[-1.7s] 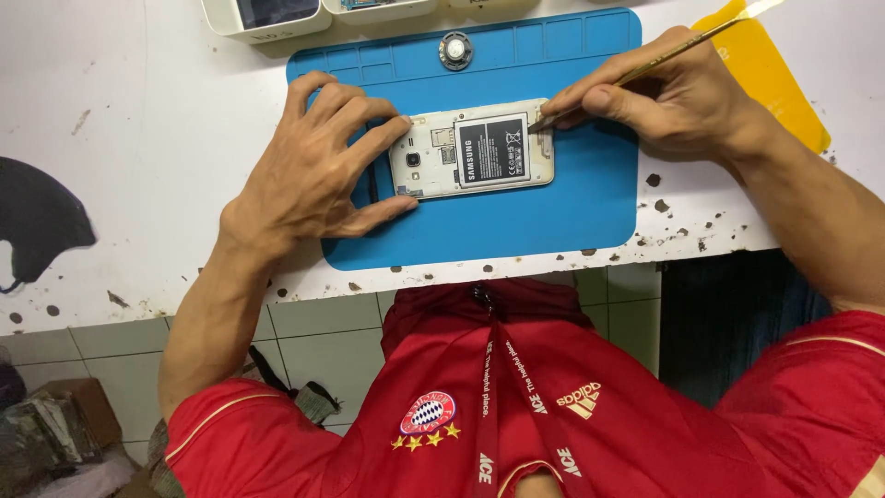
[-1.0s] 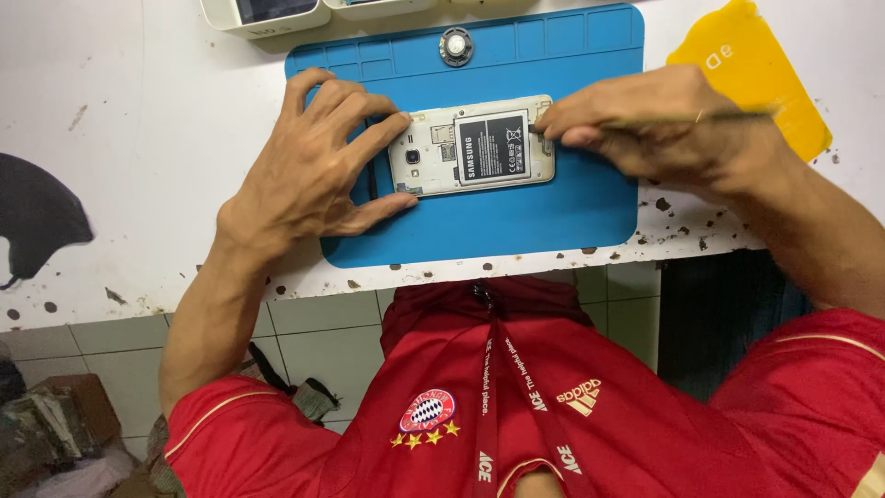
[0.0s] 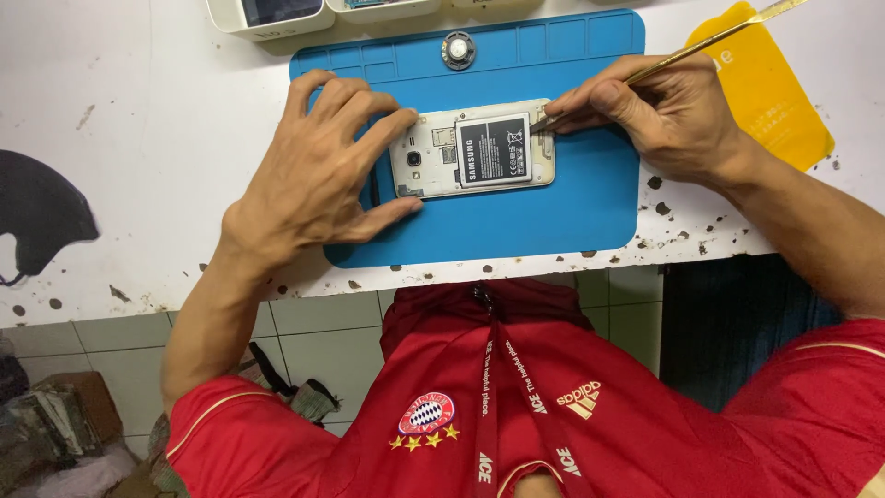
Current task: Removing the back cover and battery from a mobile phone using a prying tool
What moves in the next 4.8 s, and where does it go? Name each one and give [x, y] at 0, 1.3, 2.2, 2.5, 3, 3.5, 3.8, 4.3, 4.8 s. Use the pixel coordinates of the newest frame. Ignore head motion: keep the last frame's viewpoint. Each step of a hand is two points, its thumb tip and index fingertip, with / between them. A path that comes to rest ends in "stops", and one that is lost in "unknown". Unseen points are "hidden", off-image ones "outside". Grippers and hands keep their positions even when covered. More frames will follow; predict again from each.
black Samsung battery: [494, 151] [501, 151] [488, 153] [471, 154] [433, 152] [431, 162] stops
metal prying tool: [668, 61] [598, 104] stops
left hand: [425, 206]/[410, 117] [509, 182]/[523, 108] [498, 184]/[513, 113] [468, 188]/[483, 112] [423, 189]/[428, 114] [416, 194]/[429, 129] [424, 199]/[436, 139] [421, 201]/[433, 144] [418, 195]/[432, 144]
right hand: [588, 92]/[563, 105] [601, 125]/[607, 95] [600, 119]/[618, 95] [599, 122]/[609, 93] [597, 120]/[603, 96] [600, 114]/[601, 97] [600, 115]/[601, 95] [596, 116]/[599, 101] [586, 105]/[596, 100]

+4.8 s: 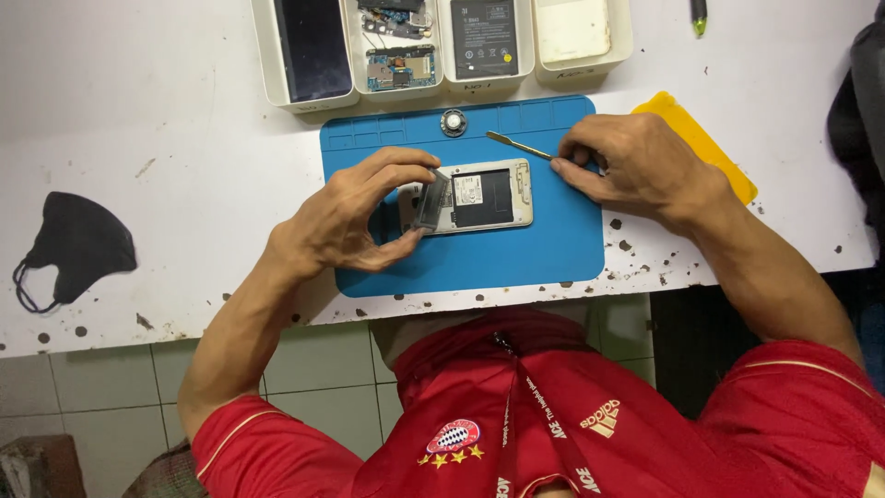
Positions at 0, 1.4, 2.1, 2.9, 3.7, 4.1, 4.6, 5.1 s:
black Samsung battery: [431, 201] [464, 171] [468, 184] [478, 186] [480, 190] [487, 192] [481, 212] [480, 202]
left hand: [421, 226]/[434, 183] [472, 182]/[451, 153] [452, 176]/[453, 150] [457, 191]/[461, 159] [460, 193]/[461, 166] [425, 160]/[434, 169] [443, 183]/[454, 181] [462, 206]/[462, 167]
right hand: [556, 161]/[564, 157] [483, 185]/[476, 146] [476, 209]/[466, 139] [504, 148]/[483, 143] [487, 225]/[485, 145] [491, 236]/[491, 147] [487, 256]/[477, 168] [483, 241]/[482, 160]

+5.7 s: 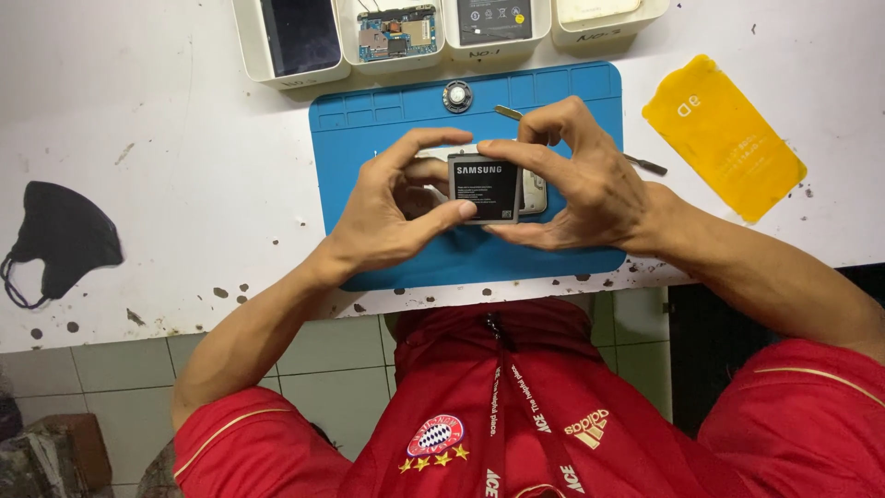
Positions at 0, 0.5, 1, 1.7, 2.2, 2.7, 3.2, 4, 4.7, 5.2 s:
black Samsung battery: [485, 188] [485, 186] [485, 187] [472, 207] [469, 206] [483, 186] [480, 208] [480, 194] [485, 203] [489, 202]
left hand: [473, 209]/[468, 142] [458, 185]/[466, 176] [473, 209]/[466, 140] [459, 176]/[452, 182] [472, 177]/[459, 180] [449, 168]/[457, 154] [452, 201]/[486, 155] [467, 193]/[467, 166] [472, 200]/[482, 203] [462, 196]/[474, 207]
right hand: [487, 220]/[489, 143] [486, 213]/[493, 143] [488, 223]/[493, 143] [480, 242]/[491, 158] [474, 239]/[481, 157] [487, 220]/[494, 140] [484, 245]/[484, 153] [480, 239]/[499, 152] [489, 197]/[487, 196] [496, 186]/[495, 195]

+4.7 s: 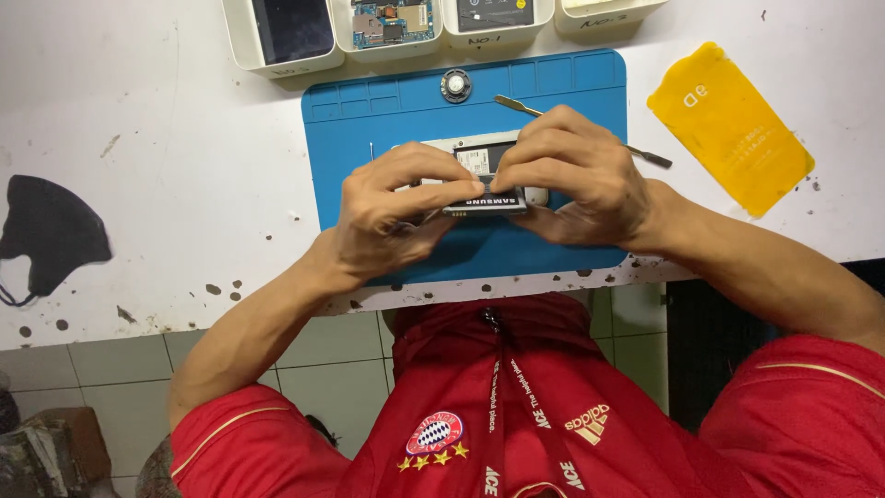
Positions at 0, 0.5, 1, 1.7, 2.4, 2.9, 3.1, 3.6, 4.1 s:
black Samsung battery: [484, 198] [488, 196] [485, 194] [484, 184] stops
left hand: [470, 195]/[482, 198] [460, 191]/[473, 202] [477, 195]/[483, 192] [465, 183]/[473, 186] [413, 118]/[425, 126] [479, 219]/[458, 130] [479, 219]/[460, 139] [482, 231]/[465, 142] [483, 228]/[458, 136]
right hand: [488, 191]/[487, 191] [495, 179]/[494, 189] [488, 195]/[489, 190] [497, 169]/[513, 190] [505, 171]/[496, 128] [502, 183]/[498, 130] [502, 187]/[496, 130] [491, 225]/[491, 135] [489, 215]/[487, 132]

